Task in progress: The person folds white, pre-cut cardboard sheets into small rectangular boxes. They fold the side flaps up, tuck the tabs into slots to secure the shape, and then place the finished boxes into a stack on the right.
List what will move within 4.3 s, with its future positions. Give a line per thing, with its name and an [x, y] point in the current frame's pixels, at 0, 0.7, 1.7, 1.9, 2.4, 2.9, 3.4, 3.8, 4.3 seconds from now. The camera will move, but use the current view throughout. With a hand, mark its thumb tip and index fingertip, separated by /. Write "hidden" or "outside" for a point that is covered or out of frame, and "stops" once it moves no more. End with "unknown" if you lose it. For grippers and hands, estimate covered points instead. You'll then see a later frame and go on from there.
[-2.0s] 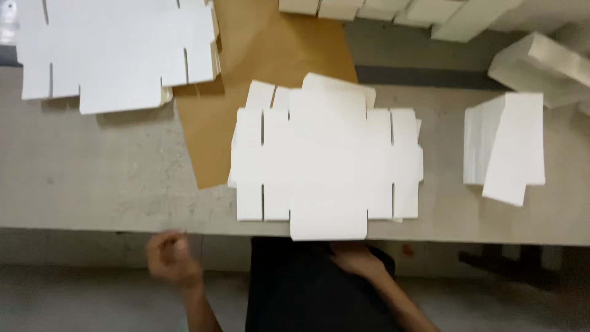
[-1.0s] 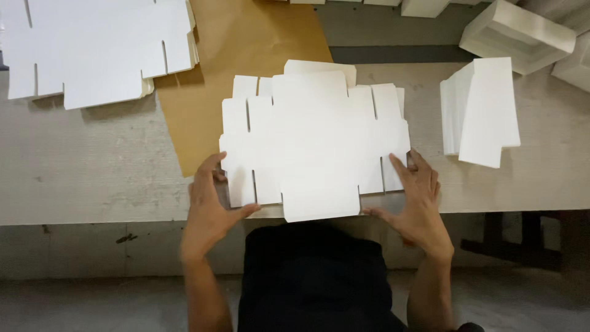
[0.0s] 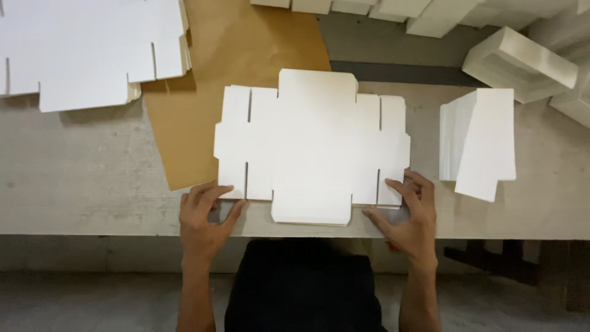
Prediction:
white die-cut cardboard box blank: [313, 146] [313, 160] [314, 152] [314, 155] [315, 147] [315, 153] stops
stack of white flat box blanks: [313, 146] [312, 161] stops
left hand: [244, 202]/[232, 188] [245, 222]/[225, 210] [304, 239]/[298, 218] [277, 210]/[284, 193] [292, 179]/[275, 163] [289, 173]/[285, 162] [292, 173]/[268, 138] [279, 203]/[282, 201] [295, 197]/[273, 178]
right hand: [363, 209]/[387, 179] [370, 222]/[388, 196] [352, 211]/[341, 200] [352, 211]/[340, 201] [343, 180]/[358, 174] [298, 181]/[317, 146] [338, 182]/[365, 131] [349, 198]/[344, 203] [334, 198]/[356, 178]

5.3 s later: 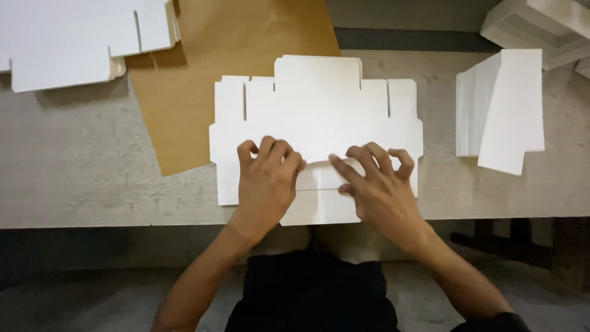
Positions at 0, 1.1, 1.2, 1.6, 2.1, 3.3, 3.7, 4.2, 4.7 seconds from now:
white die-cut cardboard box blank: [316, 136] [320, 139] [319, 149] [322, 162] [302, 158] [298, 137] [304, 139] [307, 132] [305, 134]
left hand: [303, 162]/[296, 169] [297, 190]/[311, 189] [266, 191]/[301, 178] [232, 147]/[254, 143] [309, 290]/[316, 197] [293, 202]/[275, 138] [301, 225]/[304, 211] [305, 203]/[299, 167] [305, 203]/[298, 190]
right hand: [338, 189]/[333, 162] [431, 181]/[414, 147] [427, 178]/[449, 142] [395, 206]/[385, 199] [344, 253]/[349, 209] [333, 198]/[341, 123] [342, 214]/[337, 205] [303, 222]/[310, 158] [322, 216]/[314, 182]

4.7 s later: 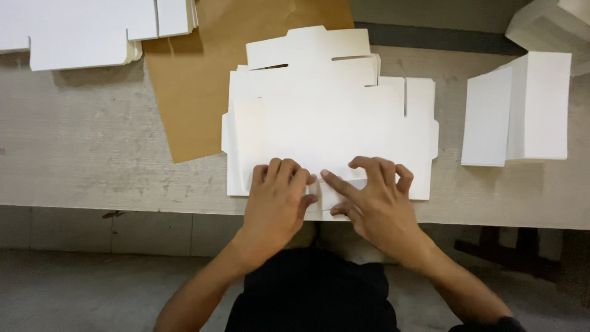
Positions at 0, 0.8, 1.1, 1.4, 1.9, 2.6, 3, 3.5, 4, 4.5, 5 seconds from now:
white die-cut cardboard box blank: [319, 129] [320, 129] [324, 160] [356, 185] [332, 171] [326, 160] [328, 158] [324, 148] stops
left hand: [315, 199]/[308, 185] [326, 212]/[315, 177] [261, 232]/[275, 233] [243, 155]/[244, 149] [289, 218]/[312, 183] [308, 189]/[304, 169] [305, 193]/[286, 136] [292, 196]/[301, 189] [298, 201]/[284, 203] [303, 188]/[304, 168] [305, 189]/[311, 164]
right hand: [331, 213]/[325, 178] [359, 217]/[356, 184] [409, 208]/[427, 168] [405, 198]/[395, 191] [378, 205]/[363, 188] [321, 189]/[322, 160] [351, 195]/[367, 142] [378, 189]/[375, 192] [366, 196]/[371, 196] [304, 203]/[326, 159] [350, 197]/[357, 149]

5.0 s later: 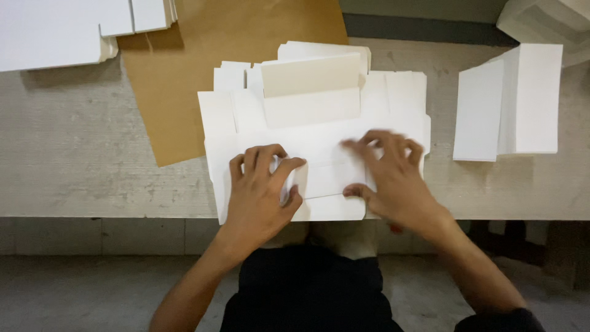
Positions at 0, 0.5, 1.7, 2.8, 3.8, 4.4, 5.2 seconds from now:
white die-cut cardboard box blank: [313, 146] [309, 148] [296, 169] [317, 142] [316, 140] [313, 119] [310, 116]
left hand: [296, 189]/[301, 163] [298, 194]/[302, 174] [249, 196]/[250, 188] [304, 240]/[311, 175] [298, 181]/[288, 140] [293, 212]/[303, 181] [310, 182]/[301, 150]
right hand: [342, 195]/[348, 146] [371, 196]/[332, 171] [396, 192]/[393, 188] [359, 197]/[355, 193] [335, 198]/[355, 121] [338, 203]/[333, 181] [306, 207]/[320, 130]

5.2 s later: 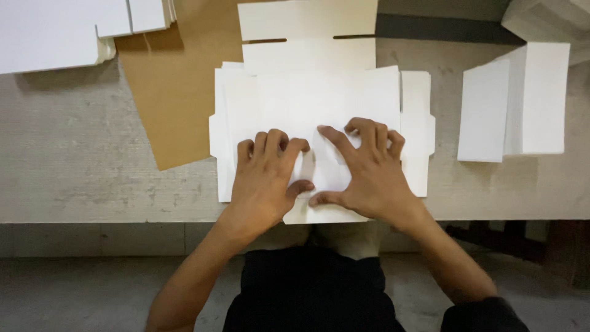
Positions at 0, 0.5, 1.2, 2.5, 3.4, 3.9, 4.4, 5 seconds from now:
white die-cut cardboard box blank: [313, 117] [316, 118] [315, 119] [310, 157] [300, 170] [305, 168] [303, 161] [311, 164]
left hand: [313, 183]/[304, 151] [307, 181]/[309, 157] [304, 191]/[308, 179] [223, 168]/[193, 134] [231, 196]/[253, 187] [248, 182]/[266, 183] [269, 191]/[255, 185] [278, 200]/[281, 190]
right hand: [309, 209]/[323, 131] [332, 195]/[339, 144] [328, 201]/[321, 179] [403, 146]/[410, 116] [373, 158]/[345, 165] [356, 171]/[345, 178] [352, 215]/[354, 186] [345, 188]/[337, 185]

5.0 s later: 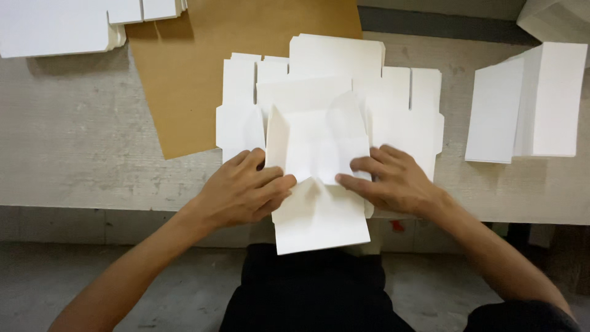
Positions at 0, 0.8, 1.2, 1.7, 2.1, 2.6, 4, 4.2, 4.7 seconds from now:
white die-cut cardboard box blank: [318, 159] [318, 155] [317, 141] [312, 134] [310, 128] [307, 130] [325, 152] stops
left hand: [284, 193]/[287, 184] [281, 222]/[296, 190] [282, 198]/[286, 191] [282, 177]/[283, 153] [327, 167]/[346, 138] [342, 156]/[354, 143] [315, 201]/[308, 192] [312, 201]/[307, 193] [308, 196]/[305, 188]
right hand: [351, 184]/[344, 181] [369, 254]/[334, 188] [350, 181]/[345, 181] [344, 175]/[364, 165] [335, 184]/[362, 163] [332, 189]/[358, 161] [335, 220]/[344, 209] [341, 220]/[336, 198] [350, 212]/[340, 202]

